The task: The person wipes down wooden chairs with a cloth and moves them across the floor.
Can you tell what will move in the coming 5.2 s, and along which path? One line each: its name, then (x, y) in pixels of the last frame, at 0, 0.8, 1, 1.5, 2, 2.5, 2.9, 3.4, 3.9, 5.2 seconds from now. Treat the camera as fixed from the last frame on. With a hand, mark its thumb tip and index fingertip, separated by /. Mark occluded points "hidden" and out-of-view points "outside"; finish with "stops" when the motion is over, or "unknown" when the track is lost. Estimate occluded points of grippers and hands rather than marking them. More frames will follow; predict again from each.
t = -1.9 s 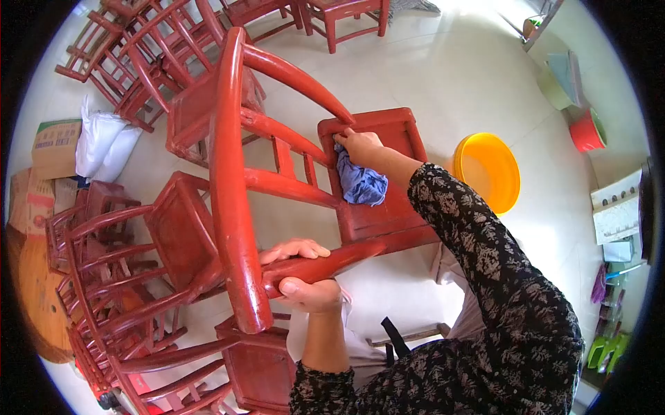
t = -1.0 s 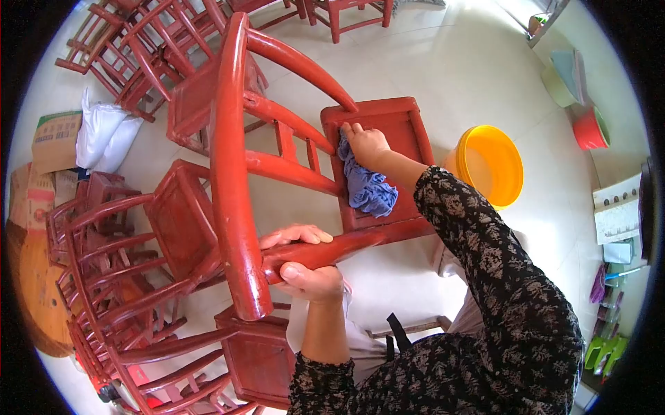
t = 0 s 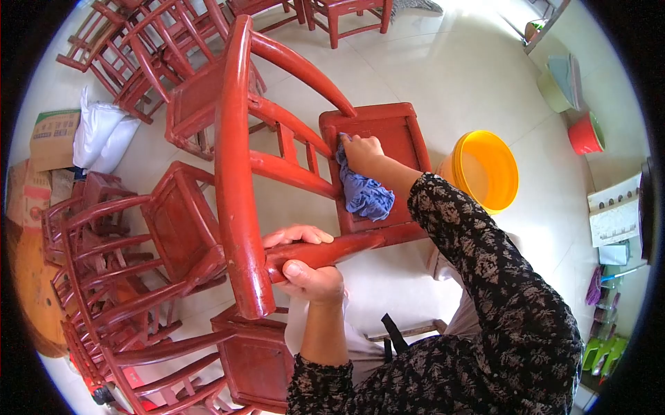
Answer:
blue cloth: (364, 192) (363, 187) (366, 184) (373, 179) (370, 183) (374, 194) (366, 187) (346, 157) (353, 170) (362, 145)
left hand: (282, 265)/(278, 230) (280, 263)/(281, 233) (283, 262)/(282, 230) (280, 262)/(282, 231) (278, 262)/(282, 232) (277, 258)/(280, 228) (278, 264)/(282, 228) (275, 262)/(281, 227) (290, 273)/(296, 241) (291, 260)/(292, 239)
right hand: (350, 155)/(347, 137) (366, 156)/(354, 133) (378, 155)/(370, 131) (394, 149)/(392, 134) (369, 160)/(379, 141) (381, 202)/(365, 188) (377, 195)/(370, 176) (338, 184)/(326, 168) (349, 201)/(330, 193) (394, 114)/(390, 109)

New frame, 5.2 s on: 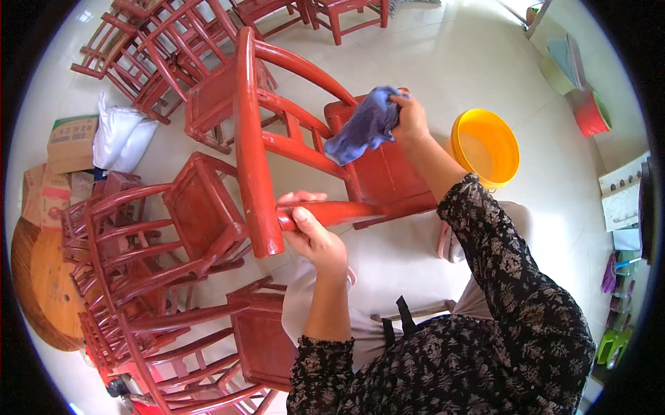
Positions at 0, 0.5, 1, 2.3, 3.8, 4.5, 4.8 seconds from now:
blue cloth: (364, 126) (368, 149) hidden (410, 149) (386, 166) (376, 169) (374, 167)
right hand: (391, 96)/(387, 92) (346, 161)/(344, 165) unknown

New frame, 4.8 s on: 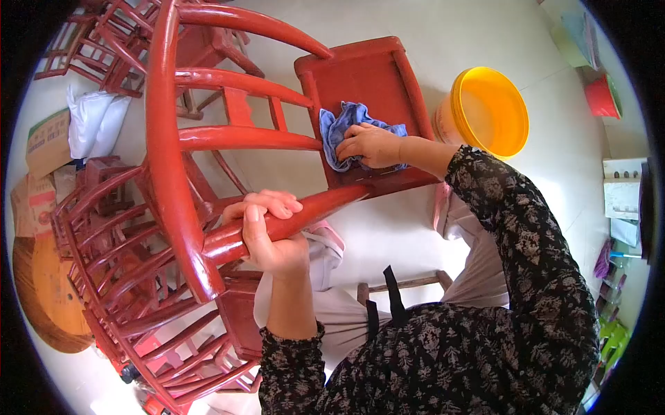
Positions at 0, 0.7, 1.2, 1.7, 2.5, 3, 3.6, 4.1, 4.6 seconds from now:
blue cloth: (352, 131) (357, 151) (347, 160) (365, 159) (382, 143) (375, 146) (380, 146) (396, 139) (403, 141)
right hand: (363, 163)/(344, 165) (363, 181)/(342, 184) (347, 187)/(329, 191) (360, 177)/(343, 174) (375, 172)/(368, 169) (365, 171)/(359, 169) (365, 170)/(366, 170) (391, 165)/(382, 162) (392, 168)/(390, 163)

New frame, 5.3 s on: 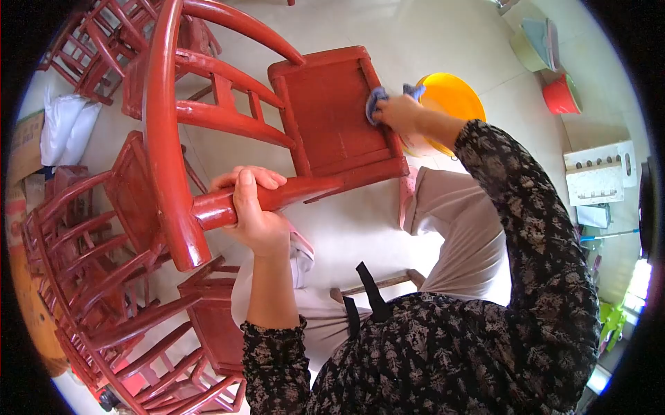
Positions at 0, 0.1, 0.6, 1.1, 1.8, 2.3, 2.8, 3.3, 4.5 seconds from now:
blue cloth: (389, 102) (386, 92) (401, 139) (393, 170) (355, 167) (376, 156) (364, 178) (376, 180) (283, 226)
red wooden chair: (265, 114) (264, 115) (255, 126) (269, 114) (285, 99) (283, 104) (287, 120) (249, 175) (210, 293)
left hand: (240, 173)/(249, 179) (240, 174)/(250, 180) (241, 173)/(244, 179) (238, 175)/(246, 180) (240, 175)/(243, 179) (241, 176)/(246, 181) (239, 174)/(246, 179) (239, 171)/(241, 179) (284, 217)/(290, 214)
right hand: (391, 125)/(381, 121) (385, 117)/(377, 112) (401, 162)/(391, 152) (387, 157)/(388, 159) (322, 176)/(325, 179) (363, 173)/(359, 170) (355, 203)/(346, 183) (364, 198)/(359, 176) (150, 287)/(136, 250)

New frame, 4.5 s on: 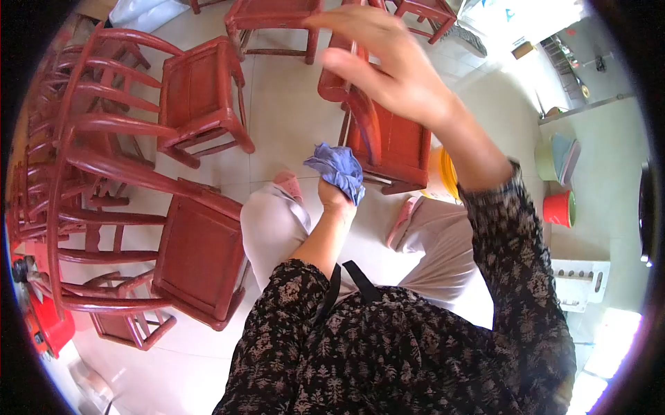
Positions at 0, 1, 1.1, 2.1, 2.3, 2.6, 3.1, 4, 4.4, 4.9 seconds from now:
blue cloth: (338, 169) (363, 154) (377, 153) (400, 157) (389, 160) (407, 162) (358, 165) (506, 104) (435, 120) (535, 96)
red wooden chair: (372, 112) (447, 107) (456, 111) (505, 130) (522, 136) (532, 141) (517, 128) (500, 108) (502, 105) (505, 100)
left hand: (344, 161)/(350, 162) (367, 164)/(369, 146) (382, 168)/(383, 147) (401, 189)/(400, 187) (385, 182)/(387, 180) (405, 176)/(412, 167) (359, 157)/(362, 153) (511, 118)/(516, 95) (439, 122)/(447, 105) (527, 109)/(537, 92)
right hand: (329, 63)/(333, 41) (543, 115)/(519, 111) (551, 131)/(527, 122) (571, 165)/(548, 147) (572, 166)/(549, 153) (577, 167)/(553, 153) (574, 166)/(551, 156) (579, 168)/(555, 158) stops

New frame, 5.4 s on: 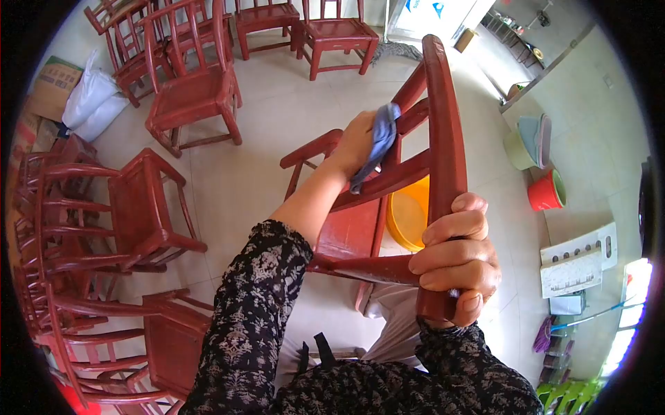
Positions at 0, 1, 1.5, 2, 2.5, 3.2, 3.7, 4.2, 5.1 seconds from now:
blue cloth: (378, 141) (406, 58) (456, 99) (483, 128) (498, 302) (445, 312) (327, 256) (325, 247) (323, 154)
red wooden chair: (372, 192) (419, 170) (432, 209) (413, 223) (411, 224) (400, 236) (375, 225) (370, 206) (367, 191)
left hand: (389, 122)/(390, 124) (419, 25)/(430, 45) (463, 94)/(465, 72) (475, 119)/(474, 107) (490, 334)/(504, 312) (426, 346)/(440, 346) (338, 273)/(340, 250) (310, 222)/(310, 227) (314, 133)/(315, 139)
right hand: (462, 303)/(426, 276) (462, 302)/(438, 282) (475, 260)/(455, 227) (489, 161)/(471, 135) (500, 154)/(466, 143) (510, 174)/(492, 137) (484, 218)/(493, 158) (490, 237)/(494, 166) (488, 233)/(507, 172)

